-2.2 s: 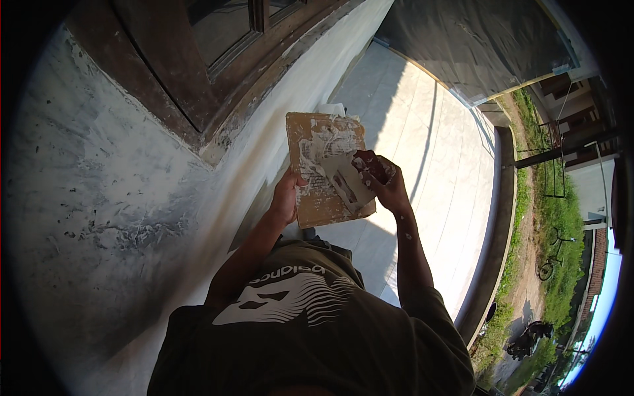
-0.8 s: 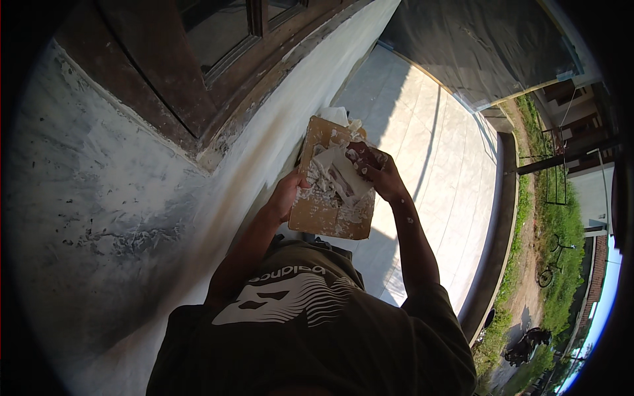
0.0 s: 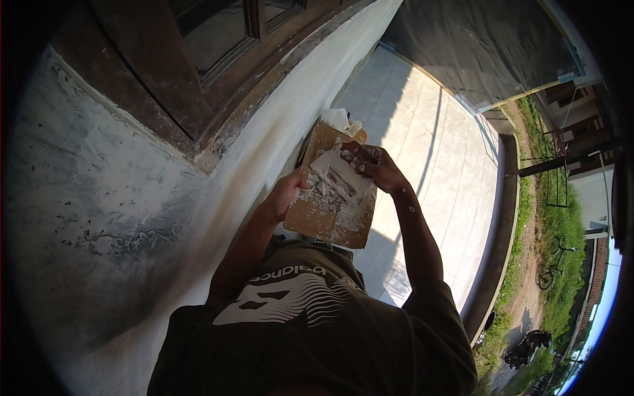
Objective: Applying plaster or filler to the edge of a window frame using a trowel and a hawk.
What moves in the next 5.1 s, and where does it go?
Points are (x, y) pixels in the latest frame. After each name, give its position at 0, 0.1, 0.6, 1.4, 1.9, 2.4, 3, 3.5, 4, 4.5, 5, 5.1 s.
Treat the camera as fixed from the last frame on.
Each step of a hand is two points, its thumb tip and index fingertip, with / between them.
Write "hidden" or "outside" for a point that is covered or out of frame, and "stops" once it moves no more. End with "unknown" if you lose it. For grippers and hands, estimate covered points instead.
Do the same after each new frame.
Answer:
plaster-smeared cardboard hawk: (333, 186) (332, 184) (323, 171) (321, 170) (323, 169) (320, 170) (324, 168) (322, 169) (321, 175) (318, 177) stops
wide red-handled scraper trowel: (345, 170) (347, 170) (352, 90) (319, 67) (317, 62) (321, 54) (338, 40) (293, 63) (285, 67) (275, 90) (312, 44) (306, 49)
left hand: (306, 183)/(321, 175) (305, 182)/(320, 173) (289, 173)/(305, 161) (288, 176)/(303, 159) (290, 176)/(306, 162) (288, 179)/(303, 162) (294, 175)/(306, 159) (291, 177)/(304, 160) (289, 180)/(305, 167) (285, 178)/(298, 170) (286, 187)/(303, 177) (285, 189)/(301, 179)
right hand: (355, 165)/(348, 150) (358, 164)/(348, 149) (368, 100)/(364, 86) (347, 79)/(324, 65) (344, 74)/(323, 60) (347, 65)/(318, 52) (352, 53)/(342, 39) (309, 73)/(298, 64) (287, 82)/(287, 81) (282, 113)/(272, 104) (318, 53)/(317, 53) (308, 56)/(306, 55)

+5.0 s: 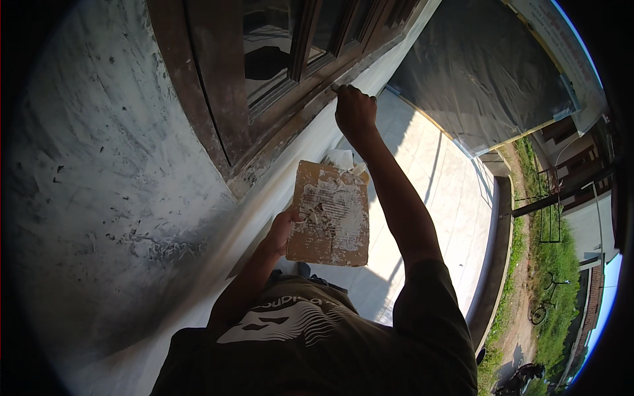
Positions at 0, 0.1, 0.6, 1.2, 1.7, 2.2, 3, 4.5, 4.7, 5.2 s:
plaster-smeared cardboard hawk: (330, 214) (328, 215) (328, 216) (324, 217) (320, 217) (322, 216) (327, 204) (315, 222) stops
wide red-handled scraper trowel: (337, 89) (330, 93) (324, 120) (363, 104) (345, 112) (369, 112) (381, 73) (334, 132) (312, 131) (312, 130)
left hand: (298, 218)/(314, 210) (297, 220)/(312, 212) (297, 221)/(312, 213) (294, 221)/(308, 210) (291, 220)/(305, 211) (289, 219)/(303, 213) (296, 215)/(306, 201) (285, 224)/(299, 215) (284, 227)/(299, 218) (284, 230)/(299, 217)
right hand: (341, 98)/(340, 97) (332, 100)/(330, 99) (307, 135)/(306, 127) (367, 109)/(366, 100) (349, 123)/(348, 113) (375, 126)/(379, 115) (383, 79)/(387, 74) (341, 148)/(340, 134) (335, 152)/(319, 135) (330, 145)/(311, 132)

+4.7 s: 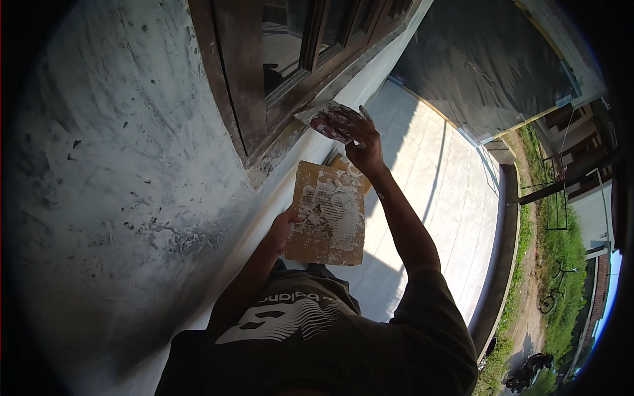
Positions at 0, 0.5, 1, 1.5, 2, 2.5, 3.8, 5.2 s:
wide red-handled scraper trowel: (326, 119) (325, 118) (331, 111) (372, 102) (346, 88) (330, 118) (321, 123) (300, 159)
right hand: (349, 139)/(333, 122) (343, 133)/(325, 120) (352, 126)/(337, 111) (381, 114)/(371, 101) (354, 105)/(343, 90) (309, 137)/(310, 132) (304, 145)/(300, 133) (318, 175)/(305, 163)

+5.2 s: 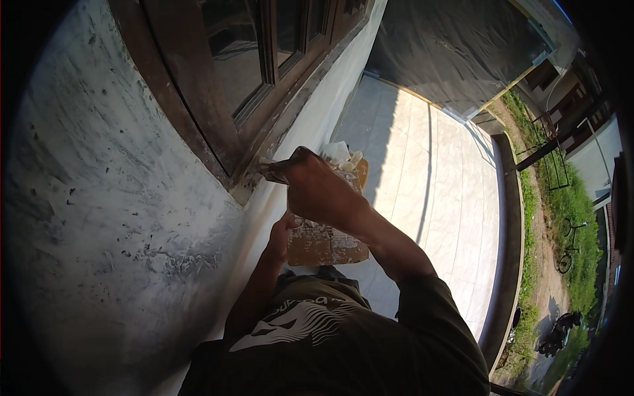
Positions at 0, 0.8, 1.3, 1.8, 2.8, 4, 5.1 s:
plaster-smeared cardboard hawk: (326, 223) (327, 212) (343, 216) (351, 213) (336, 208) (344, 208) (343, 209)
wide red-handled scraper trowel: (278, 170) (356, 229) (366, 234) (365, 235) (387, 212) (365, 220) (359, 226)
left hand: (293, 223)/(302, 214) (305, 227)/(315, 209) (325, 222)/(335, 208) (331, 216)/(344, 206) (310, 217)/(324, 205) (322, 211)/(336, 203) (323, 210)/(339, 204)
right hand: (298, 182)/(284, 173) (370, 225)/(364, 208) (377, 232)/(371, 216) (376, 231)/(371, 219) (398, 212)/(394, 197) (374, 215)/(371, 202) (367, 235)/(357, 225)

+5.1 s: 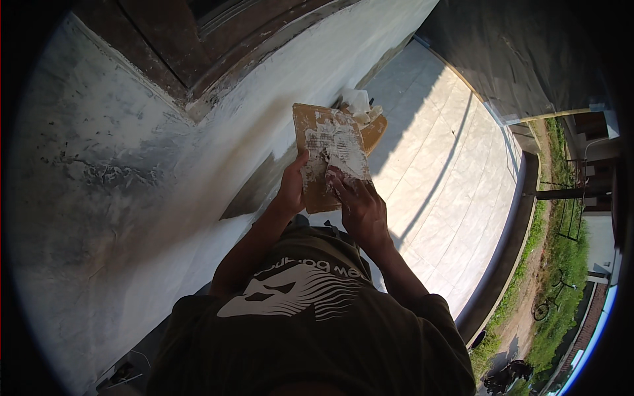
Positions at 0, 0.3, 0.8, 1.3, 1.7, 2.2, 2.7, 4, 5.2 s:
plaster-smeared cardboard hawk: (333, 157) (328, 154) (320, 150) (313, 152) (314, 151) (311, 153) (310, 162) (293, 188) (291, 189)
wide red-handled scraper trowel: (342, 181) (360, 182) (364, 88) (275, 66) (272, 68) (324, 56) (289, 53) (263, 107) (251, 77)
left hand: (308, 152)/(330, 150) (303, 148)/(324, 145) (284, 147)/(306, 142) (277, 151)/(299, 147) (278, 149)/(300, 146) (278, 152)/(301, 148) (276, 160)/(299, 157) (260, 179)/(283, 176) (255, 179)/(279, 177)
right hand: (349, 195)/(339, 179) (378, 184)/(371, 170) (379, 110)/(375, 95) (304, 83)/(278, 69) (306, 80)/(276, 70) (348, 77)/(332, 60) (312, 68)/(296, 48) (277, 127)/(265, 104) (257, 102)/(255, 100)

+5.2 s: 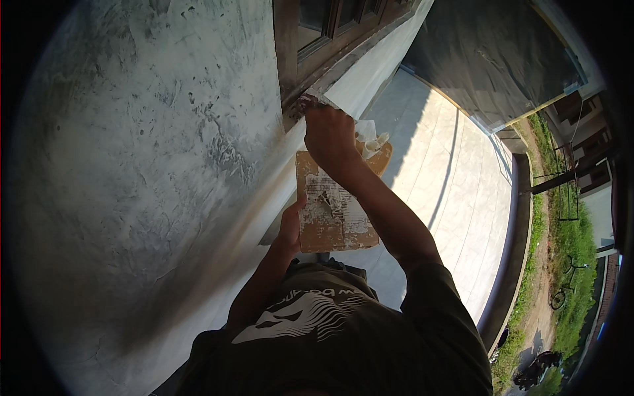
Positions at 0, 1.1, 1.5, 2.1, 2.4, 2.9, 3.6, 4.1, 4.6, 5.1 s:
wide red-handled scraper trowel: (312, 104) (321, 121) (326, 137) (333, 126) (320, 113) (309, 121) (362, 129) (353, 118) (335, 115) (338, 107)
right hand: (318, 124)/(315, 123) (323, 144)/(306, 131) (336, 161)/(319, 150) (357, 141)/(331, 127) (345, 135)/(326, 121) (332, 137)/(313, 125) (375, 139)/(371, 130) (372, 128)/(366, 116) (357, 134)/(344, 115) (363, 130)/(341, 111)

